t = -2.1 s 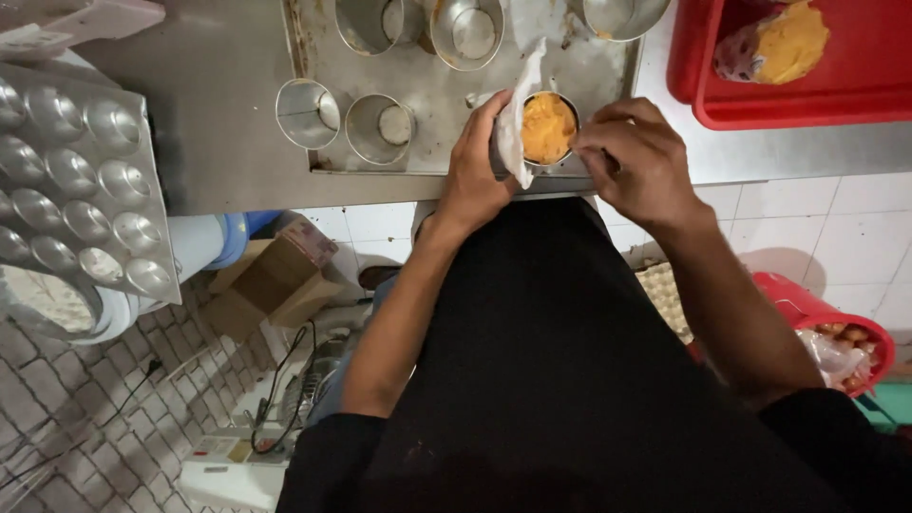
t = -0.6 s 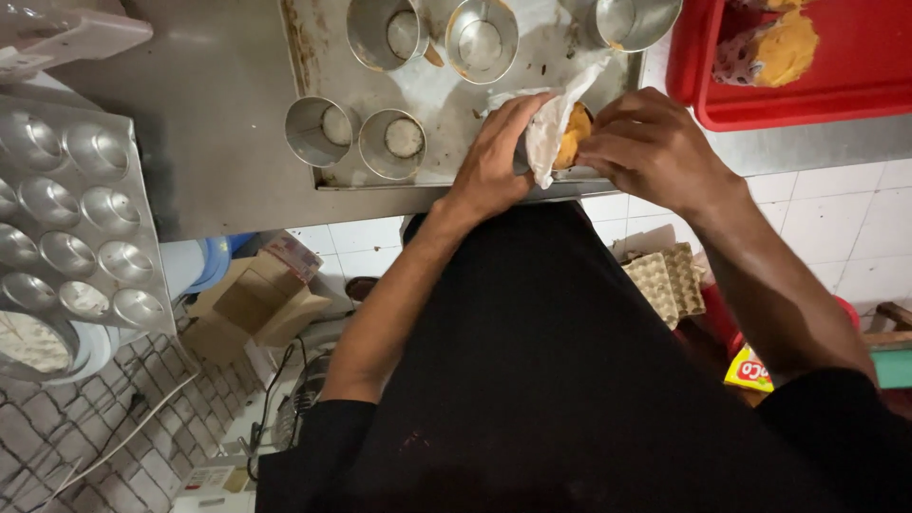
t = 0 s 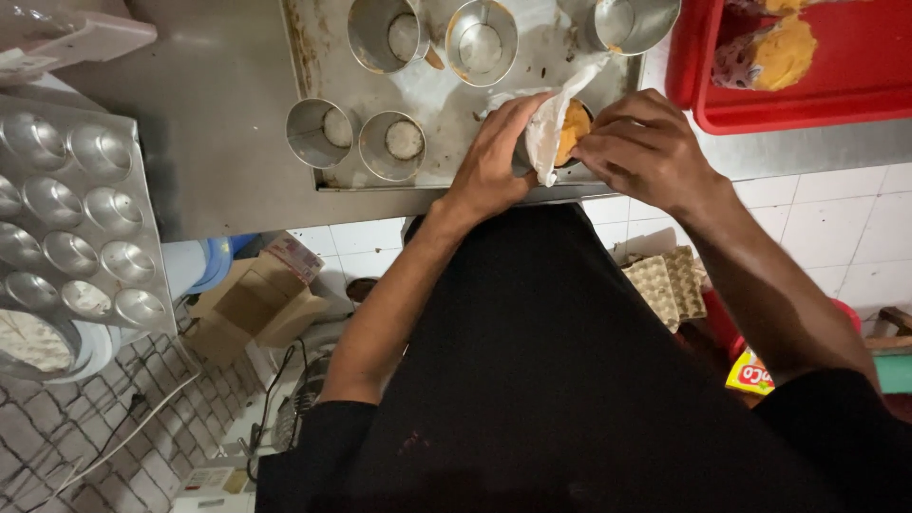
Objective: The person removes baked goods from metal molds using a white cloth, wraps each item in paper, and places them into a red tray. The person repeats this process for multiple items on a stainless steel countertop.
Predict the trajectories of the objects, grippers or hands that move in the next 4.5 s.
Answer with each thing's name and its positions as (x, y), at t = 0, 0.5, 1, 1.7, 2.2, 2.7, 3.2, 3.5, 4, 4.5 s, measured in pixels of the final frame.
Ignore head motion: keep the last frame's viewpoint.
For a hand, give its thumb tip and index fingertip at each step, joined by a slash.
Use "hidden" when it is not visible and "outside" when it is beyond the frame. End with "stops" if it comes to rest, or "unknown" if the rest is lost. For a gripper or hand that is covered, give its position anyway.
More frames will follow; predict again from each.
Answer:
white cloth: (550, 125) (550, 129) (548, 128) (544, 125) (538, 130) (535, 134) (538, 129) (536, 133) (533, 140) (530, 148)
left hand: (557, 167)/(551, 94) (550, 169)/(547, 94) (562, 171)/(544, 94) (562, 173)/(547, 96) (565, 173)/(542, 101) (560, 175)/(538, 100) (550, 202)/(534, 95) (525, 159)/(525, 99) (525, 153)/(525, 93) (540, 157)/(527, 120)
right hand: (571, 148)/(585, 148) (587, 152)/(579, 143) (591, 145)/(602, 123) (561, 170)/(565, 106) (561, 173)/(554, 106) (567, 170)/(544, 98) (588, 160)/(558, 102) (587, 164)/(560, 106) (552, 185)/(557, 181) (557, 181)/(577, 185)

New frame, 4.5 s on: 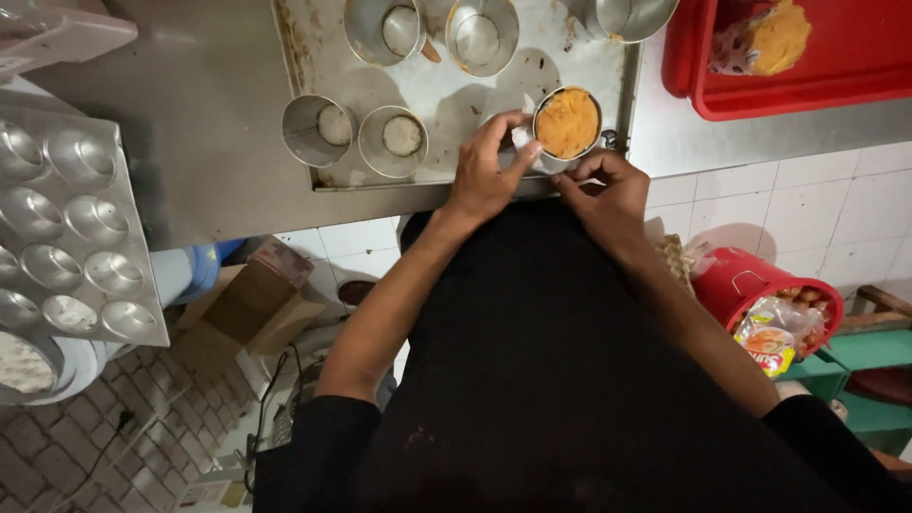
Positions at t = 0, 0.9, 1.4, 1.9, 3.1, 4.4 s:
white cloth: (530, 143) (536, 119) (534, 100) (535, 115) (535, 104) (538, 107)
orange cake in paper liner: (567, 123) (579, 107) (578, 103) (570, 110) (562, 114) (554, 120)
round metal mold: (567, 124) (579, 108) (578, 105) (570, 112) (563, 113) (561, 116)
left hand: (541, 151)/(527, 115) (526, 148)/(539, 66) (549, 131)/(523, 65) (541, 145)/(551, 73) (563, 142)/(545, 73) (549, 149)/(548, 80)
right hand: (558, 176)/(578, 179) (581, 147)/(619, 151) (570, 138)/(614, 124) (571, 148)/(612, 132) (558, 144)/(574, 142) (558, 147)/(558, 92)

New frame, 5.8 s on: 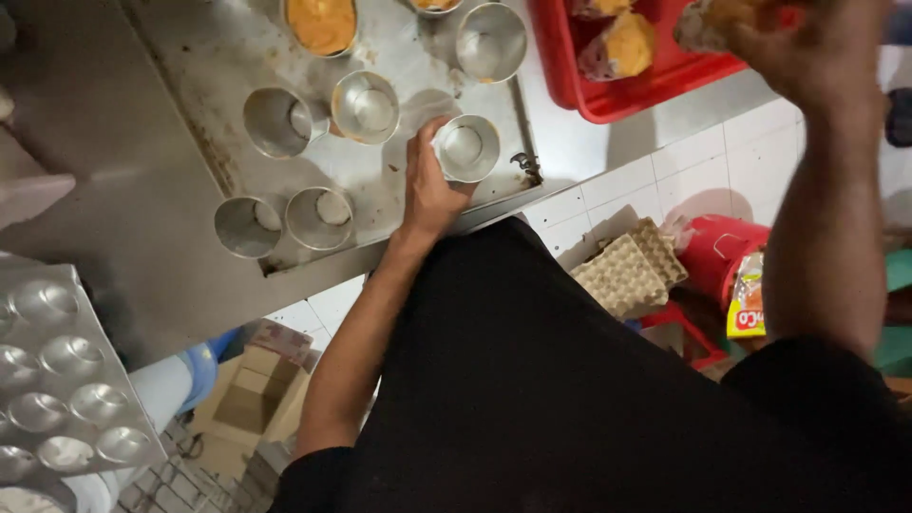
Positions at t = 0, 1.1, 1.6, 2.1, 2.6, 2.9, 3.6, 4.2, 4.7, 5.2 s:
white cloth: (439, 147) (450, 146) (448, 151) (429, 171) (435, 226) (447, 229) (569, 155) (513, 112) (432, 54) (165, 106)
orange cake in paper liner: (712, 24) hidden (679, 47) (690, 31) stops
round metal mold: (466, 148) (481, 140) (479, 144) (468, 152) (471, 148) (471, 148) (471, 148) (476, 144) (383, 135) (183, 138)
left hand: (474, 172)/(447, 122) (492, 168)/(443, 111) (491, 172)/(440, 115) (442, 198)/(419, 141) (430, 252)/(414, 187) (451, 265)/(453, 184) (443, 245)/(437, 193) (380, 232)/(376, 203) (202, 273)/(170, 246) (123, 321)/(108, 313)

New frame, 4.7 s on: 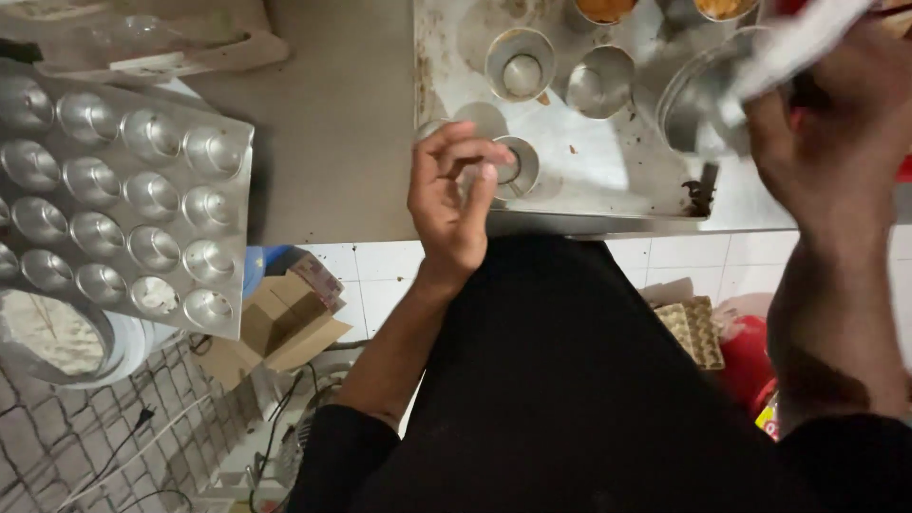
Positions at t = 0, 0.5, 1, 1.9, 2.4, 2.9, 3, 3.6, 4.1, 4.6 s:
white cloth: (798, 46) (416, 15) outside outside outside (634, 95) (635, 94) (600, 78) (525, 76) (572, 81)
round metal mold: (712, 103) (425, 49) (427, 66) stops
round metal mold: (519, 64) (519, 64) (519, 64) (470, 14) outside stops
round metal mold: (600, 81) (600, 81) (600, 81) (600, 81) (600, 81) (600, 81) (600, 81) (566, 86) (499, 101) (486, 102)
left hand: (486, 167)/(469, 132) (333, 190)/(322, 177) (318, 139)/(317, 125) (344, 134)/(344, 126) (345, 124)/(346, 114) (415, 138)/(399, 112) (408, 144)/(390, 117) (385, 158)/(371, 139) (385, 158)/(376, 141) (382, 152)/(377, 134)
right hand: (763, 54)/(790, 121) (434, 12)/(452, 14) outside unknown

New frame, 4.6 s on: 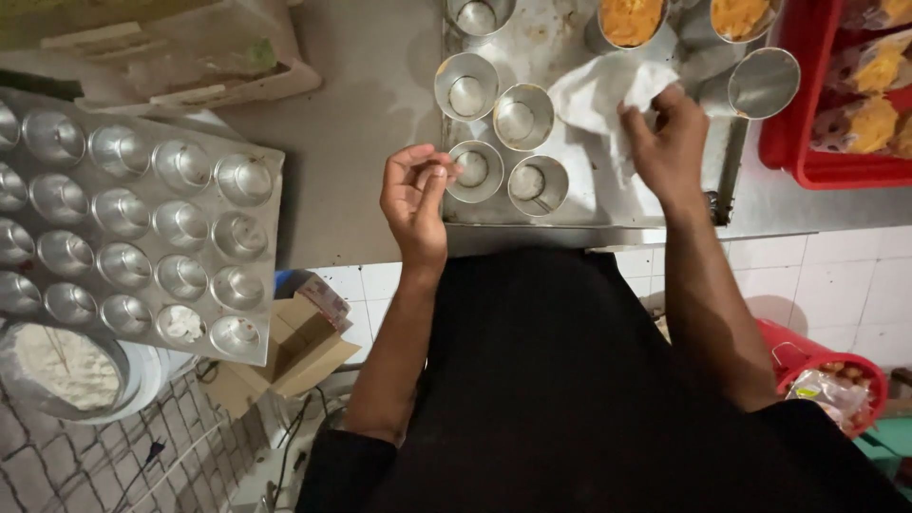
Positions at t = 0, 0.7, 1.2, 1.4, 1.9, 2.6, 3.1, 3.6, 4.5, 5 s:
white cloth: (606, 97) (554, 70) (551, 74) (551, 74) (553, 76) (652, 140) (671, 133) (699, 160) (699, 250) (662, 243)
round metal mold: (764, 83) (764, 83) (764, 83) (764, 83) (764, 83) (764, 83) (764, 83) (764, 83) (637, 42) (555, 52)
left hand: (437, 170)/(431, 153) (440, 171)/(432, 155) (439, 165)/(429, 151) (441, 169)/(431, 153) (453, 179)/(440, 164) (510, 164)/(500, 148) (637, 193)/(637, 165) (681, 179)/(685, 139) (684, 253)/(688, 236) (634, 245)/(641, 238)
right hand: (626, 106)/(656, 128) (564, 113)/(556, 86) (562, 117)/(559, 85) (560, 114)/(557, 87) (554, 113)/(560, 85) (657, 139)/(652, 147) (689, 144)/(689, 134) (719, 171)/(720, 152) (610, 91)/outside (564, 110)/(553, 27)

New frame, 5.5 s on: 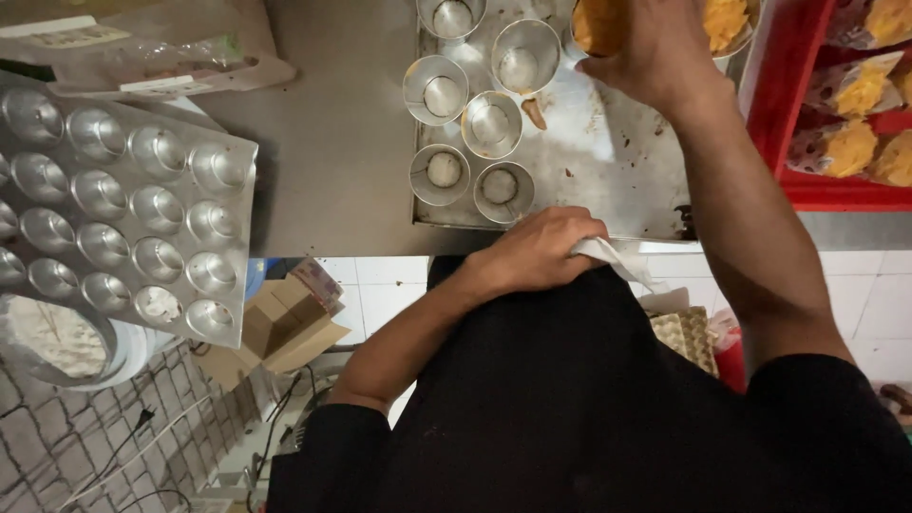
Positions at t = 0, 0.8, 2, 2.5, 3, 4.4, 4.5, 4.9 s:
white cloth: (610, 256) (618, 175) (639, 142) (615, 142) (623, 146) stops
round metal mold: (600, 29) (702, 163) (678, 158) (655, 156) (659, 157) (649, 166) stops
orange cake in paper liner: (600, 24) (702, 162) (677, 158) (653, 156) (659, 155) (673, 166) (671, 164) (679, 160)
left hand: (591, 257)/(599, 252) (614, 182)/(593, 163) (617, 171)/(637, 155) (606, 185)/(604, 131) (623, 183)/(634, 145) (639, 196)/(632, 134) (647, 196)/(634, 134) (646, 188)/(636, 130)
right hand: (583, 66)/outside (756, 218)/(833, 168) (792, 202)/(823, 193) (768, 197)/(793, 187) (710, 163)/(736, 148) (669, 186)/(661, 114) (666, 186)/(657, 115) (681, 185)/(672, 113)

